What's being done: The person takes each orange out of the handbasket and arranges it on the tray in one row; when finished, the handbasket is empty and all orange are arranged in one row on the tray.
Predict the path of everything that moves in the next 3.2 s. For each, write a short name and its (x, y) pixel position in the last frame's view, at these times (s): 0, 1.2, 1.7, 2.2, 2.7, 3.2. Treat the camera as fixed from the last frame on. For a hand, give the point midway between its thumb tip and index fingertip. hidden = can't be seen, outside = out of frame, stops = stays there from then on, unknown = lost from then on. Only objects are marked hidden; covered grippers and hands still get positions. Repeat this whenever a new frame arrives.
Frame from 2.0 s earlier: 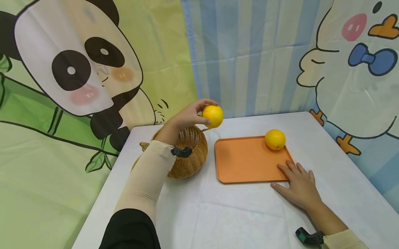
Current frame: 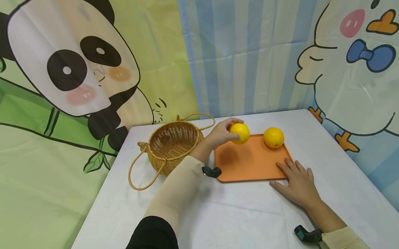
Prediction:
orange: (239, 133) (239, 143) (238, 142) stops
left hand: (241, 130) (241, 141) (240, 138) stops

